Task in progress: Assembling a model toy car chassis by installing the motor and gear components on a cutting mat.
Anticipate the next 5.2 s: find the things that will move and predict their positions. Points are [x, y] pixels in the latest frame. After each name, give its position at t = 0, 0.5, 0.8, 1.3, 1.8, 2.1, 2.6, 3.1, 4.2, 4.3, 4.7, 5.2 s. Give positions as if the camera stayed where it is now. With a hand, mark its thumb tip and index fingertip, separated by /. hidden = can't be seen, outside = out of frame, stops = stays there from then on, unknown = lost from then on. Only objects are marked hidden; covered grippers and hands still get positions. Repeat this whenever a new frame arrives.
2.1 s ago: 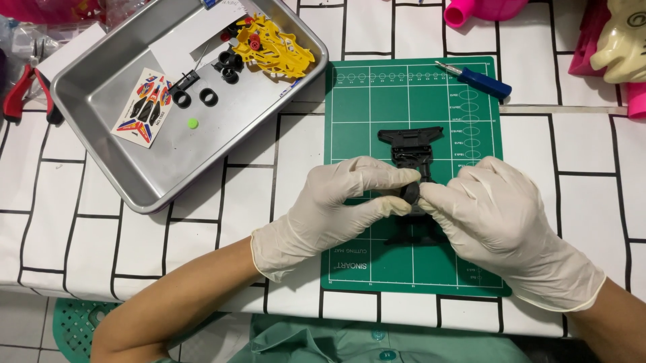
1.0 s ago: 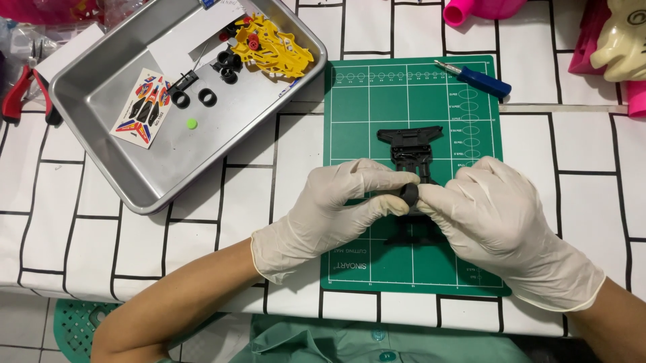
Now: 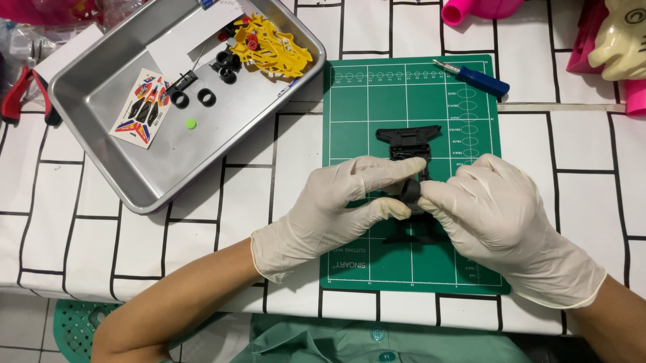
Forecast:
black toy wheel with tire: [411, 191] [408, 198] [412, 192] [409, 193] [411, 194] [410, 192] [410, 189] [402, 172] hidden hidden hidden hidden
thin metal axle: hidden hidden hidden hidden hidden hidden hidden [417, 175] hidden hidden [454, 153] [451, 177]
left hand: [402, 212]/[414, 168] [401, 215]/[407, 179] [402, 206]/[416, 170] [401, 210]/[408, 179] [402, 205]/[413, 175] [402, 208]/[409, 173] [403, 205]/[413, 170] [399, 191]/[402, 155] [380, 168]/[372, 137] [327, 114]/[314, 102] [187, 125]/[187, 113] [175, 118]/[190, 115]
right hand: [423, 195]/[425, 189] [418, 201]/[426, 198] [422, 198]/[429, 192] [418, 194]/[422, 187] [421, 192]/[428, 190] [420, 193]/[423, 189] [424, 189]/[428, 188] [429, 171]/[428, 161] [431, 183]/[437, 175] [433, 180]/[438, 173] [457, 146]/[465, 163] [481, 176]/[465, 168]

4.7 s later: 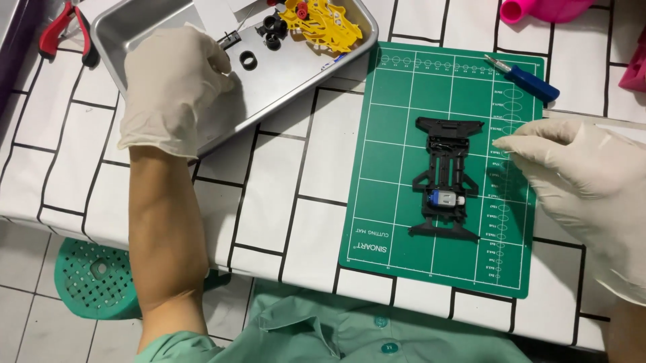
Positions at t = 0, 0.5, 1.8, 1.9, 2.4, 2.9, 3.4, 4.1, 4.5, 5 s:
black toy car chassis with motor: [446, 178] [446, 178] [446, 178] [446, 178] [446, 178] [446, 178] [446, 178] [454, 172] [467, 155] [466, 144]
thin metal axle: [498, 151] [483, 178] [484, 211] [484, 212] [483, 211] [483, 211] [481, 210] [467, 208] [465, 201] [463, 192]
left hand: [226, 85]/[228, 73] [217, 76]/[232, 76] [439, 178]/[445, 201] [444, 179]/[443, 201] [459, 187]/[453, 201] [457, 182]/[456, 201] [483, 202]/[456, 200] [457, 206]/[438, 114] [463, 193]/[461, 153] [462, 190]/[456, 145]
right hand: [502, 145]/[507, 163] [515, 180]/[498, 170] [522, 208]/[513, 225] [524, 207]/[513, 226] [517, 211]/[513, 227] [511, 211]/[510, 226] [511, 209]/[510, 226] [504, 207]/[495, 218] [513, 201]/[506, 213] [506, 198]/[484, 199]

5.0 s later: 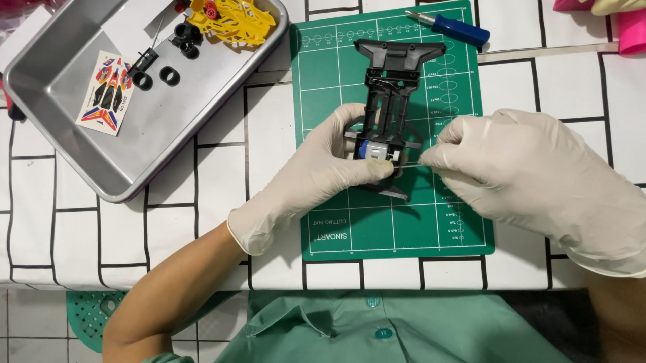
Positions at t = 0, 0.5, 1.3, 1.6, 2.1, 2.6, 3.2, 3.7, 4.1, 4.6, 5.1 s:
black toy car chassis with motor: [389, 119] [352, 91] [354, 96] [354, 103] [353, 107] [355, 105] [357, 110] [358, 96] [360, 103] [354, 100] [359, 106]
thin metal axle: [409, 165] [394, 146] [393, 151] [393, 154] [390, 155] [388, 156] [382, 159] [390, 146] [394, 154] [390, 153] [391, 159]
left hand: [392, 168]/[385, 120] [375, 151]/[367, 99] [381, 158]/[356, 112] [381, 162]/[355, 121] [380, 160]/[354, 120] [383, 161]/[363, 110] [381, 163]/[367, 119] [386, 159]/[365, 103] [384, 166]/[364, 109] [379, 160]/[365, 107] [382, 165]/[367, 112]
right hand: [451, 162]/[432, 167] [421, 147]/[407, 144] [409, 156]/[406, 155] [406, 161]/[403, 155] [401, 162]/[398, 152] [414, 145]/[399, 145] [410, 145]/[393, 149] [401, 138]/[395, 149] [407, 164]/[401, 153] [409, 149]/[401, 142] [402, 162]/[399, 155]

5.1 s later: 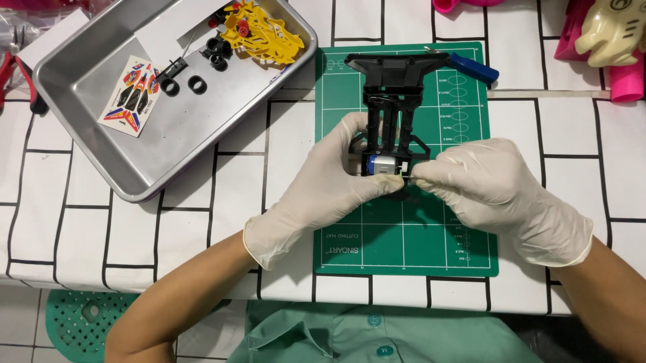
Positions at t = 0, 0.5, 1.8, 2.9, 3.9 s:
right hand: [419, 181]/[416, 174] [422, 178]/[421, 175] [431, 166]/[422, 166] [428, 176]/[418, 179] [438, 166]/[425, 170]

